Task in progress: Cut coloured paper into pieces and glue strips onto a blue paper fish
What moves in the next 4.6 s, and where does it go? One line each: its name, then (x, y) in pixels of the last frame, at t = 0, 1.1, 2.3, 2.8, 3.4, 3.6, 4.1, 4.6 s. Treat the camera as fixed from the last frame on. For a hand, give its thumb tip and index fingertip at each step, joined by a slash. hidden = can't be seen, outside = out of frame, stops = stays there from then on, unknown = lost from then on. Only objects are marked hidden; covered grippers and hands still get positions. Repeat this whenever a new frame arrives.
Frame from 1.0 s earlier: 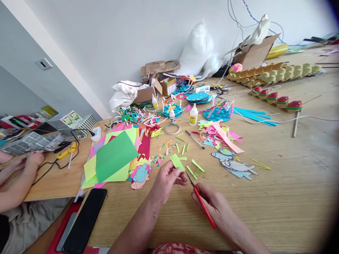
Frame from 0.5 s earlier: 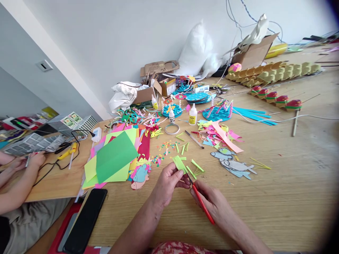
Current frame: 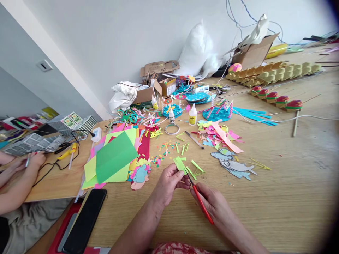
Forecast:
red-handled scissors: (199, 198) (200, 199) (199, 198) (199, 198) (201, 196) (206, 190) (202, 176) (199, 202)
small light green paper piece: (180, 164) (181, 168) (183, 174) (186, 178) (189, 178) (186, 174) (184, 170) (175, 163)
left hand: (186, 171)/(187, 172) (186, 172)/(187, 175) (185, 170)/(185, 174) (186, 172)/(186, 177) (189, 173)/(189, 177) (187, 169)/(186, 175) (190, 176)/(189, 180) (180, 168)/(179, 172)
right hand: (192, 189)/(198, 202) (192, 189)/(198, 203) (191, 188)/(197, 202) (191, 188)/(191, 199) (194, 187)/(196, 199) (195, 186)/(199, 193) (188, 180)/(195, 176) (190, 193)/(197, 205)

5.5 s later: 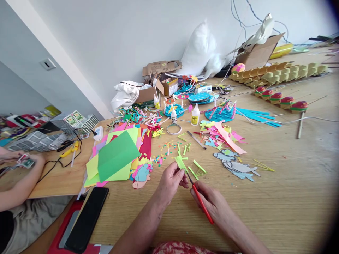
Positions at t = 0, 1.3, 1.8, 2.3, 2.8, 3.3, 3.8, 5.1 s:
small light green paper piece: (180, 163) (182, 164) (179, 166) (181, 164) (182, 164) (181, 165) (180, 166) (182, 170)
left hand: (188, 170)/(186, 173) (189, 174)/(188, 175) (181, 165)/(181, 169) (185, 170)/(185, 176) (189, 174)/(188, 177) (188, 173)/(186, 177) (186, 173)/(185, 177) (184, 173)/(184, 178)

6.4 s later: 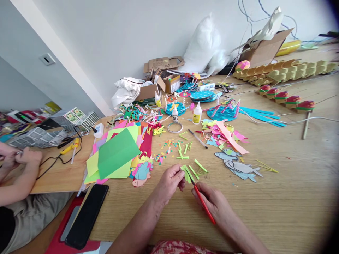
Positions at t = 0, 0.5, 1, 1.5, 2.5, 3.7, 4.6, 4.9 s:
red-handled scissors: (201, 198) (201, 199) (202, 198) (203, 196) (209, 205) (207, 175) (216, 173) (216, 176)
small light green paper piece: (185, 173) (186, 174) (188, 175) (190, 175) (179, 161) (189, 168) (182, 172) (180, 173)
left hand: (187, 172)/(185, 178) (188, 173)/(186, 179) (190, 175)/(188, 180) (192, 174)/(190, 181) (181, 166)/(180, 169) (184, 173)/(188, 177) (185, 173)/(184, 174) (182, 173)/(183, 174)
right hand: (193, 189)/(200, 201) (193, 190)/(201, 202) (194, 189)/(200, 202) (195, 187)/(197, 199) (197, 196)/(207, 210) (192, 178)/(197, 173) (198, 175)/(205, 171) (199, 178)/(204, 172)

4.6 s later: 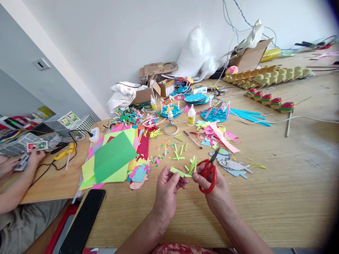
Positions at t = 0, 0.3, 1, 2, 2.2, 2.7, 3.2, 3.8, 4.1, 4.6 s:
red-handled scissors: (209, 171) (209, 173) (208, 180) (209, 182) (209, 182) (202, 176) (204, 174) (214, 192) (210, 196) (210, 196)
small light green paper piece: (177, 172) (176, 173) (188, 181) (172, 168) (170, 168) (178, 173) (176, 170) stops
thin green paper trimmings: hidden hidden hidden (184, 172) (182, 169) (189, 180) (183, 173) (184, 180) (187, 184) (187, 185)
left hand: (180, 173)/(179, 174) (178, 173)/(179, 174) (189, 177)/(190, 180) (172, 165)/(170, 167) (169, 164)/(166, 164) (177, 169)/(176, 171) (174, 166)/(173, 169) (172, 162)/(169, 166) (177, 165)/(173, 167) (174, 164)/(170, 164)
right hand: (193, 174)/(199, 170) (194, 176)/(199, 171) (194, 185)/(197, 180) (194, 186)/(201, 185) (197, 187)/(203, 186) (190, 180)/(192, 178) (191, 174)/(193, 173) (216, 191)/(220, 198) (195, 180)/(191, 179) (183, 175)/(180, 175)

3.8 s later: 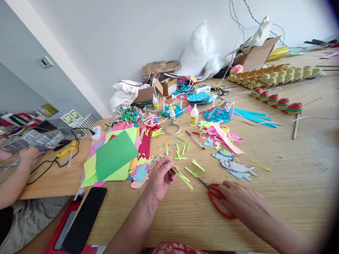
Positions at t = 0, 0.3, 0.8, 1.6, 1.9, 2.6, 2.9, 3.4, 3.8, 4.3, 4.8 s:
small light green paper piece: (175, 169) (178, 170) (176, 170) (179, 169) (179, 173) (175, 173) (174, 173) (174, 172) (171, 173) (171, 173) (178, 176)
left hand: (174, 163)/(170, 167) (179, 165)/(175, 167) (175, 164)/(171, 164) (182, 173)/(182, 169) (178, 175)/(177, 177) (178, 176)/(179, 171) (180, 174)/(180, 171) (178, 176)/(178, 175) (175, 171)/(175, 170) (181, 173)/(179, 175) (180, 175)/(177, 180)
right hand: (218, 193)/(221, 200) (197, 181)/(193, 180) (185, 176)/(181, 176) (183, 168)/(180, 170) (180, 170)/(180, 171) (186, 171)/(181, 175) (184, 169)/(180, 171) (183, 167)/(182, 168) (183, 169)/(184, 170) (183, 171)/(181, 174) (184, 173)/(182, 177)

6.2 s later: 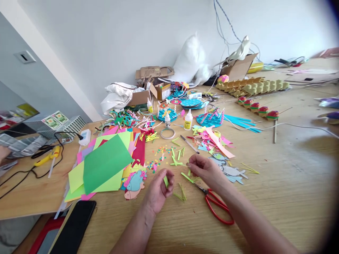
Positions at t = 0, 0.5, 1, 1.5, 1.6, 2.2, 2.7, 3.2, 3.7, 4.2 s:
red-handled scissors: (213, 200) (213, 200) (213, 200) (213, 200) (213, 200) (213, 200) (213, 200) (213, 200) (230, 211) (232, 215)
small light green paper piece: (166, 181) (166, 184) (165, 176) (168, 177) (171, 174) (170, 174) (181, 178) (166, 169) (166, 168) (178, 168)
tiny green paper scrap: (189, 172) (223, 134) hidden hidden hidden hidden hidden hidden hidden hidden
left hand: (168, 171)/(172, 175) (172, 174)/(170, 179) (163, 167)/(170, 165) (164, 169)/(173, 164) (164, 169)/(172, 164) (169, 173)/(168, 173) (176, 180)/(177, 178) (169, 173)/(168, 176) (172, 172)/(169, 177) (183, 173)/(182, 180)
right hand: (188, 165)/(190, 167) (218, 135)/(218, 134) (190, 176)/(190, 180) (172, 178)/(170, 181) (173, 175)/(173, 179) (177, 174)/(178, 184) (179, 176)/(182, 180) (216, 201)/(214, 202) (229, 215)/(226, 217) (200, 201)/(208, 212)

